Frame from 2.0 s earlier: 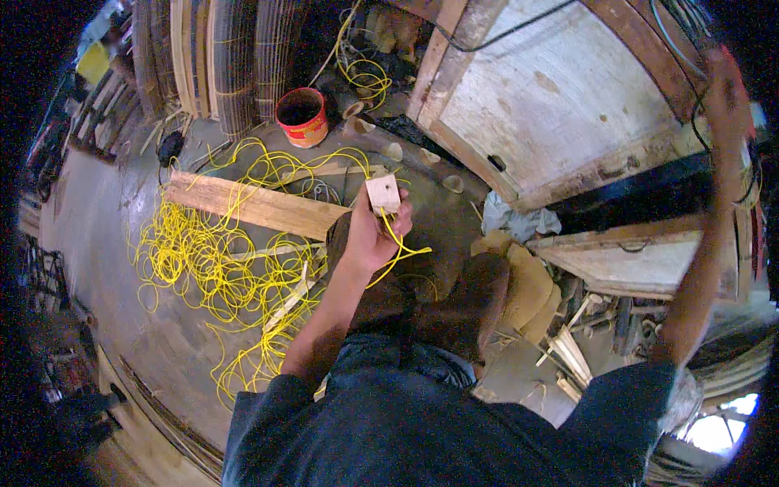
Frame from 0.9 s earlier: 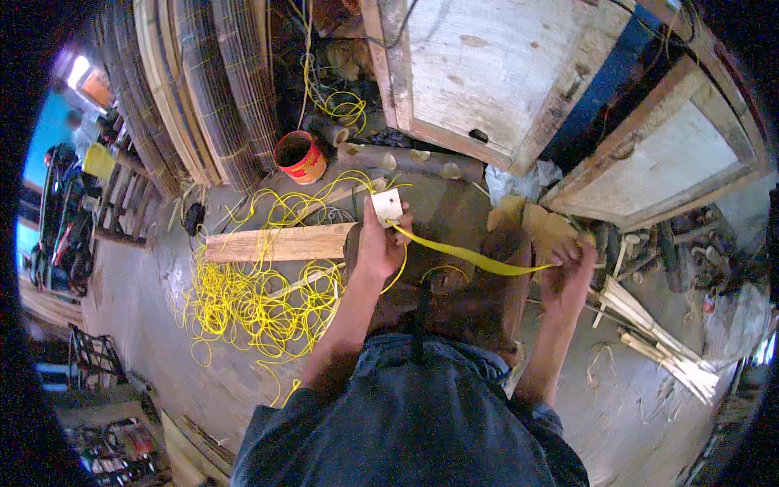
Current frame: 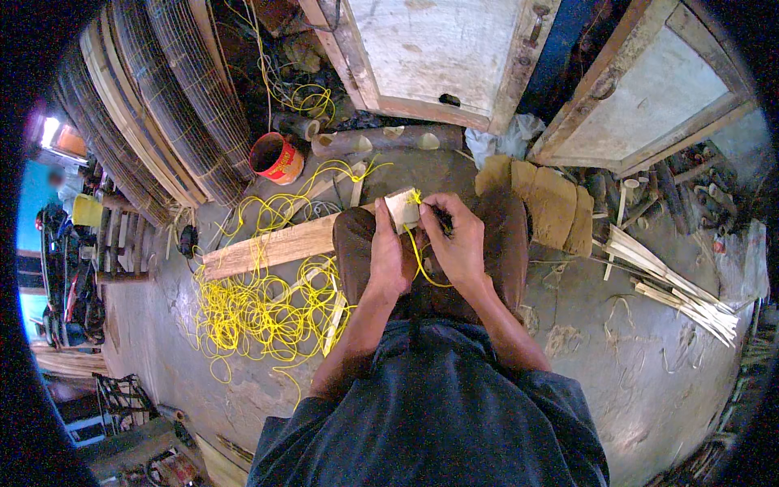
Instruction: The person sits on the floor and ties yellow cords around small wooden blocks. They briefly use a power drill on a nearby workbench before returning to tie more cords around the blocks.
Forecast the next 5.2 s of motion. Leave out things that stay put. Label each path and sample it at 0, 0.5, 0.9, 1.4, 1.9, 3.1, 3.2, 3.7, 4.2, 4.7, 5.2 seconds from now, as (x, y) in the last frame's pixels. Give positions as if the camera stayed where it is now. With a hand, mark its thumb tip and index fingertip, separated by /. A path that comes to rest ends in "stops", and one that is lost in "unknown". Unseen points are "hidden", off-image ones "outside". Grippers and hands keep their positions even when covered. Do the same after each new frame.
small wooden block with holes: (403, 208) (403, 212) (397, 217) (406, 224) (411, 229) (406, 227) (394, 223) (403, 221) (410, 224) (412, 223) (419, 227)
short yellow cord: (421, 268) (419, 276) (427, 262) (434, 277) (416, 280) (413, 279) (416, 265) (423, 273) (429, 272) (427, 263) (431, 263)
left hand: (377, 202)/(411, 197) (377, 203)/(411, 201) (416, 217)/(419, 210) (429, 227)/(429, 221) (429, 232)/(426, 227) (424, 228)/(420, 226) (410, 217)/(420, 224) (374, 207)/(414, 213) (383, 207)/(421, 216) (387, 210)/(423, 216) (407, 217)/(421, 225)
right hand: (428, 211)/(431, 204) (420, 222)/(425, 210) (432, 218)/(436, 210) (435, 216)/(434, 209) (442, 212)/(441, 211) (449, 211)/(436, 207) (453, 207)/(443, 205) (421, 227)/(424, 216) (425, 225)/(427, 217) (422, 231)/(425, 218) (429, 235)/(428, 221)

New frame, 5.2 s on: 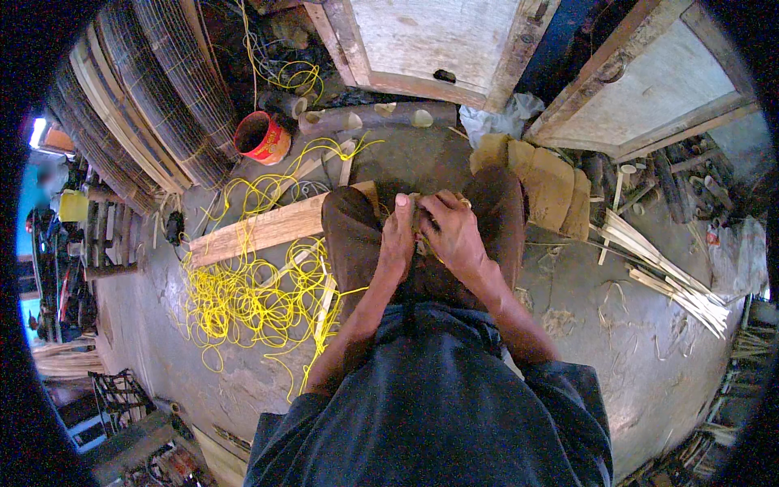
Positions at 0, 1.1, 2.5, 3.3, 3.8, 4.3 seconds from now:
short yellow cord: (426, 246) (432, 269) (436, 263) (434, 259) (428, 264) (425, 268)
left hand: (401, 197)/(415, 206) (407, 212)/(411, 208) (407, 205)/(419, 206) (407, 200)/(423, 203) (403, 199)/(416, 203) (397, 197)/(422, 203)
right hand: (425, 216)/(424, 201) (429, 213)/(430, 201) (432, 216)/(433, 208) stops

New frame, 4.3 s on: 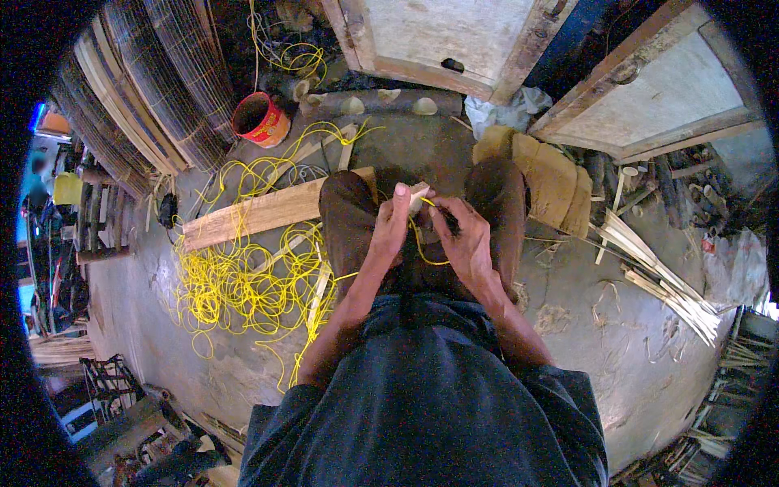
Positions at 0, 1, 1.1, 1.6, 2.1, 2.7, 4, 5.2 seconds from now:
small wooden block with holes: (417, 197) (449, 258) (413, 223) (405, 190) (391, 187) (423, 212) (422, 240) (410, 231)
short yellow cord: (425, 258) (440, 202) (444, 226) (433, 194) (431, 191) (436, 226) (423, 200) (442, 204)
left hand: (400, 184)/(423, 191) (444, 236)/(458, 235) (412, 195)/(434, 200) (384, 175)/(406, 180) (379, 171)/(403, 172) (420, 201)/(417, 209) (419, 228)/(421, 219) (420, 203)/(418, 221)
right hand: (436, 213)/(438, 203) (441, 126)/(439, 127) (463, 133)/(456, 129) (450, 206)/(443, 207) (475, 190)/(466, 204) (407, 180)/(413, 178) (433, 202)/(437, 189) (454, 180)/(455, 166)

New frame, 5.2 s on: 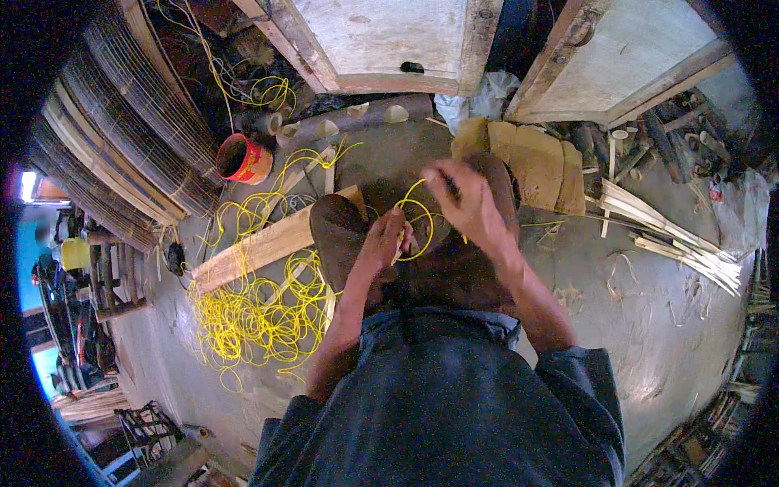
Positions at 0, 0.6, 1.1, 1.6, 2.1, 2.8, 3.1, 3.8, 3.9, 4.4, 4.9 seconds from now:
short yellow cord: (424, 212) (423, 246) (413, 221) (418, 202) (407, 211) (403, 207) (407, 216) (399, 242) (397, 246) (400, 263) (414, 225)
left hand: (403, 214)/(406, 232) (402, 236)/(398, 223) (393, 219)/(401, 229) (402, 221)/(403, 226) (382, 205)/(398, 211) (386, 200)/(395, 206) (398, 219)/(392, 206) (388, 205)/(396, 211) (390, 205)/(398, 214) (396, 206)/(402, 222) (381, 204)/(387, 221)
right hand: (429, 187)/(428, 171) (416, 214)/(415, 207) (423, 190)/(428, 179) (421, 205)/(426, 211) (413, 203)/(405, 204) (402, 222)/(401, 212) (406, 225)/(404, 207) (411, 220)/(413, 213) (409, 227)/(414, 222) (417, 241)/(425, 233) (467, 207)/(462, 205)

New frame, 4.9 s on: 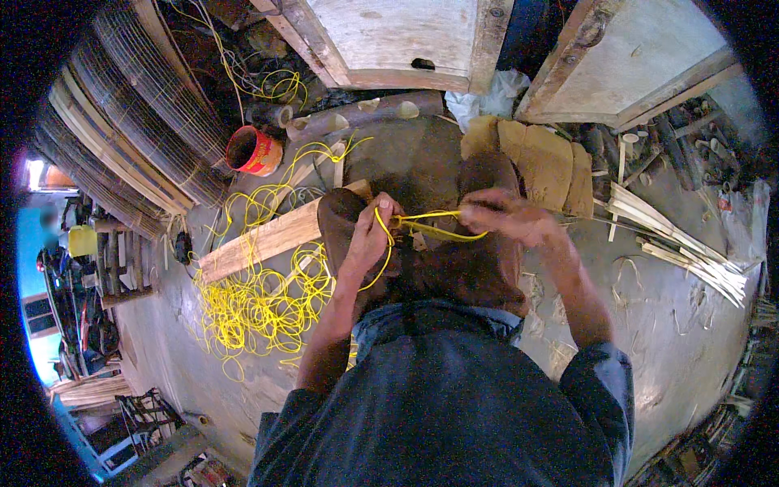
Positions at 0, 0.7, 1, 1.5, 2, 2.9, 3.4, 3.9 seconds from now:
small wooden block with holes: hidden (420, 240) (409, 245) (407, 266) (412, 280) (418, 252) (419, 240) (419, 238)
short yellow cord: (420, 222) (413, 211) (425, 223) (427, 248) (411, 244) (414, 221) (405, 214) (414, 205)
left hand: (387, 199)/(393, 216) (393, 201)/(405, 211) (393, 216)/(388, 228) (368, 209)/(375, 241) (399, 221)/(404, 244) (416, 250)/(420, 249) (402, 227)/(403, 232) (394, 219)/(398, 222)
right hand: (473, 205)/(468, 203) (440, 194)/(424, 200) (462, 202)/(463, 221) (456, 223)/(460, 247) (425, 256)/(428, 240) (418, 215)/(416, 221) (428, 222)/(429, 213) (426, 228)/(425, 222)

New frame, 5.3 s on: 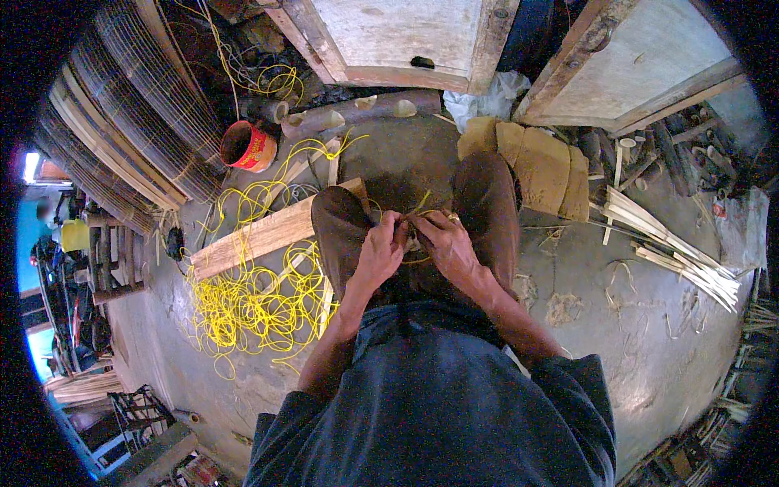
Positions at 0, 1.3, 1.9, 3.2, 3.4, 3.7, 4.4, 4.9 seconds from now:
small wooden block with holes: (413, 243) (418, 241) (419, 238) (434, 220) (431, 207) (433, 207) (409, 232) (400, 229)
short yellow cord: (417, 213) (414, 221) (396, 216) (418, 242) (407, 226) (443, 242) (415, 215) (410, 209)
left hand: (400, 231)/(398, 219) (411, 228)/(406, 220) (343, 209)/(359, 224) (357, 258)/(365, 284) (361, 257)/(365, 261) (324, 190)/(317, 184) (400, 205)/(396, 204) (387, 204)/(390, 205)
right hand: (425, 235)/(415, 216) (422, 219)/(421, 219) (427, 206)/(428, 207) (458, 161)/(465, 173) (442, 153)/(453, 168) (425, 147)/(442, 162) (413, 159)/(416, 163) (419, 209)/(413, 208)

